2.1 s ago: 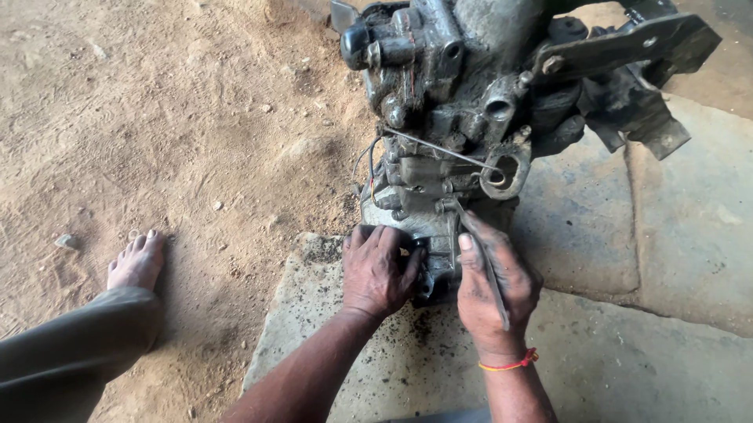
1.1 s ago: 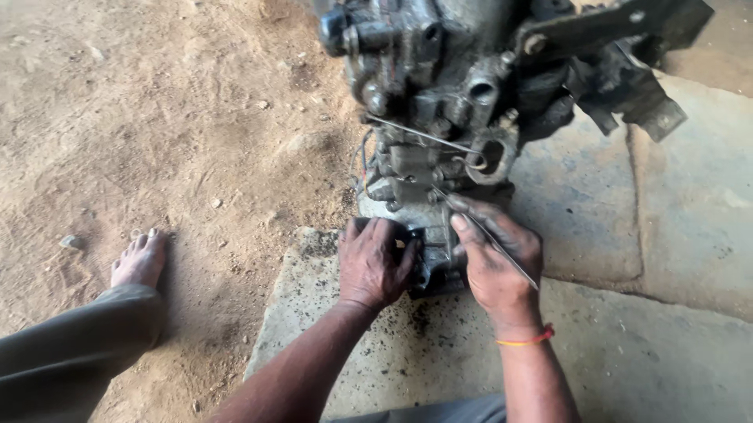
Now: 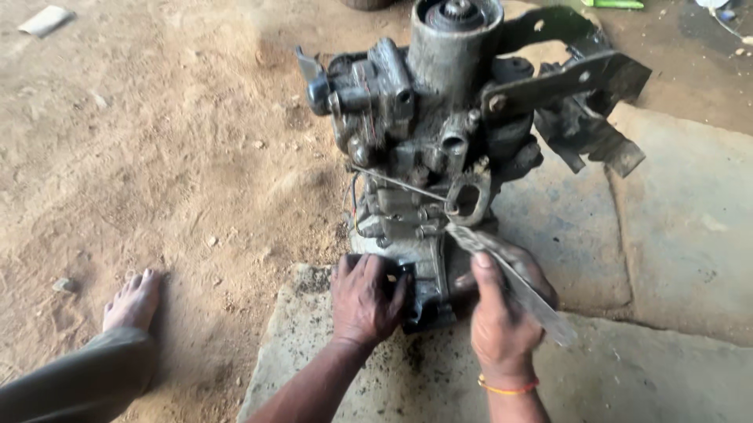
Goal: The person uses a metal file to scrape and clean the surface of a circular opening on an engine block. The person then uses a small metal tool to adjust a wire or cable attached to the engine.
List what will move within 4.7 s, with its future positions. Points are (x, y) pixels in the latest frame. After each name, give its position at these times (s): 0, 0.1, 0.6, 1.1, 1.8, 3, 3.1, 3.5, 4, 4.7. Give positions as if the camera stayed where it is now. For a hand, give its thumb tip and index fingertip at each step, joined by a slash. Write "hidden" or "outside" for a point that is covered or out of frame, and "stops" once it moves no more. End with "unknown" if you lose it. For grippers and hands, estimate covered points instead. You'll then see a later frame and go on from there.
flat metal scraper blade: (513, 283) (512, 283) (491, 278) (472, 284) (485, 289) (444, 282) (463, 291) (470, 283) (470, 274) (467, 286)
right hand: (483, 254)/(481, 236) (484, 254)/(484, 238) (463, 247)/(466, 227) (453, 241)/(458, 226) (456, 243)/(458, 232) (429, 246)/(430, 232) (438, 244)/(439, 230) (449, 248)/(444, 233) (445, 250)/(449, 234) (452, 240)/(458, 226)

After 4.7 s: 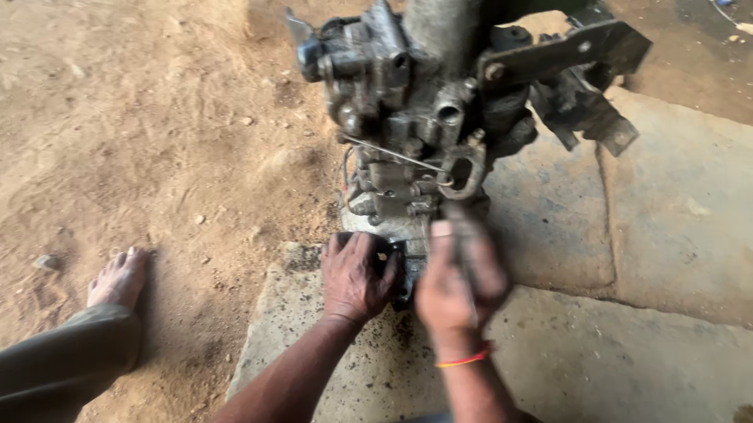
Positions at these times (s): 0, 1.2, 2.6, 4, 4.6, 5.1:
flat metal scraper blade: (464, 267) (431, 265) (519, 212) (478, 221) (448, 232) (459, 224)
left hand: (395, 255)/(382, 246) (395, 255)/(380, 246) (398, 254)/(384, 249) (382, 253)/(382, 244) (382, 252)/(387, 250) (354, 273)/(339, 251)
right hand: (448, 219)/(454, 205) (420, 226)/(422, 209) (464, 192)/(462, 189) (440, 230)/(441, 219) (405, 242)/(402, 240) (420, 233)/(418, 232)

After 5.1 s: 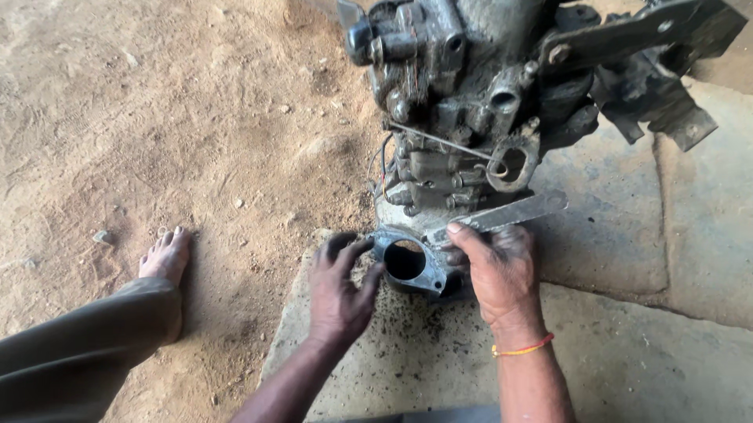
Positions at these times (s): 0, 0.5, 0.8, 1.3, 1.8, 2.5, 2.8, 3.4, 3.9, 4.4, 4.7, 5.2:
flat metal scraper blade: (498, 219) (499, 212) (500, 209) (496, 211) (495, 208) (502, 205) (504, 205) (532, 205) (521, 203) (522, 203) (553, 201) (541, 195)
left hand: (383, 264)/(368, 242) (398, 285)/(316, 242) (416, 311)/(367, 238) (388, 332)/(363, 279) (434, 350)/(419, 276) (375, 306)/(368, 251) (369, 298)/(370, 225) (404, 311)/(425, 256) (420, 333)/(430, 260) (364, 283)/(348, 225) (393, 308)/(397, 235) (398, 340)/(400, 258)
right hand: (455, 226)/(452, 225) (457, 220)/(457, 214) (457, 217)/(455, 218) (458, 224)/(456, 228) (455, 220)/(461, 227) (459, 216)/(464, 232) (462, 216)/(470, 228) (483, 212)/(483, 214) (473, 212)/(476, 216) (475, 213)/(483, 215) (507, 205)/(510, 209) (501, 208)/(505, 198)

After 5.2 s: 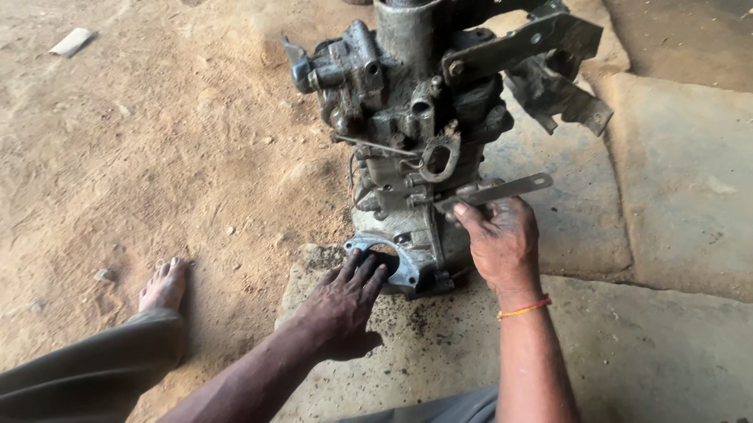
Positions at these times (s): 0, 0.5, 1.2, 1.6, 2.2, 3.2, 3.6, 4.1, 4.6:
flat metal scraper blade: (494, 194) (472, 189) (465, 219) (483, 233) (453, 250) (452, 252) (461, 249) (475, 228) (479, 229)
left hand: (382, 337)/(381, 262) (385, 335)/(379, 264) (395, 311)/(385, 278) (391, 292)/(388, 273) (396, 299)/(392, 270) (398, 289)/(390, 269) (397, 289)/(392, 273) (397, 294)/(390, 270) (402, 316)/(387, 274)
right hand: (461, 208)/(464, 199) (451, 204)/(455, 201) (448, 245)/(469, 244) (455, 241)/(457, 226) (432, 253)/(431, 245) (431, 256)/(429, 247) (434, 250)/(434, 245) (449, 234)/(455, 231) (456, 239)/(460, 238)

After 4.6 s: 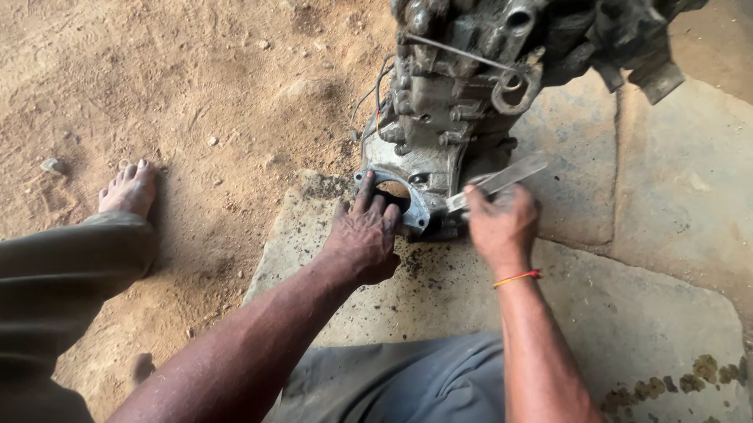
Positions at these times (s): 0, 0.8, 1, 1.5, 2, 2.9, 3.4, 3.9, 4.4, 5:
flat metal scraper blade: (497, 182) (492, 180) (483, 180) (492, 177) (488, 174) (487, 179) (500, 172) (535, 177) (519, 192) (488, 201)
left hand: (399, 256)/(389, 213) (399, 228)/(395, 213) (401, 235)/(395, 213) (388, 229)/(390, 217) (400, 256)/(391, 213) stops
right hand: (471, 188)/(474, 188) (467, 187)/(476, 190) (456, 189)/(479, 197) (464, 184)/(475, 186) (464, 184)/(472, 194) (459, 180)/(488, 171) (466, 173)/(480, 166) (505, 173)/(505, 163) (484, 175)/(485, 171) (462, 203)/(461, 193)

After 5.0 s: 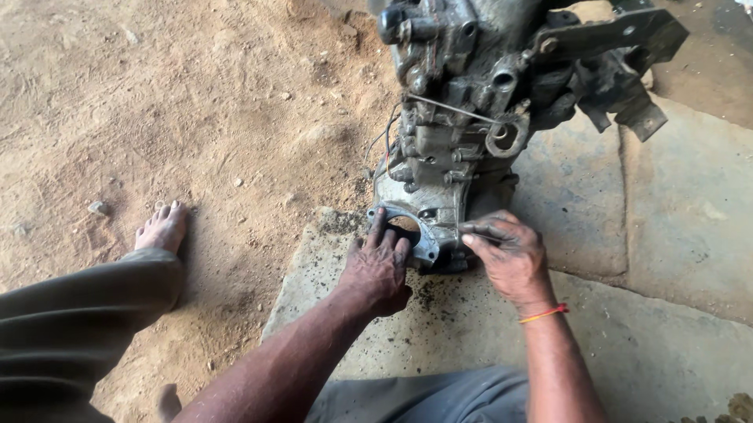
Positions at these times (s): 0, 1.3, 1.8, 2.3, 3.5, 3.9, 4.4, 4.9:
flat metal scraper blade: (492, 236) (489, 239) (485, 227) (489, 222) (483, 223) (483, 224) (528, 221) (510, 224)
left hand: (407, 289)/(399, 246) (408, 272)/(402, 242) (408, 288)/(400, 245) (408, 286)/(401, 245) (402, 261)/(398, 249) (405, 266)/(402, 243) (409, 279)/(401, 245) (411, 280)/(404, 242)
right hand: (467, 238)/(466, 229) (466, 232)/(467, 229) (469, 225)/(464, 222) (470, 223)/(468, 219) (470, 221)/(473, 223) (474, 220)/(474, 221) (490, 218)/(492, 214) (488, 221)/(490, 205)

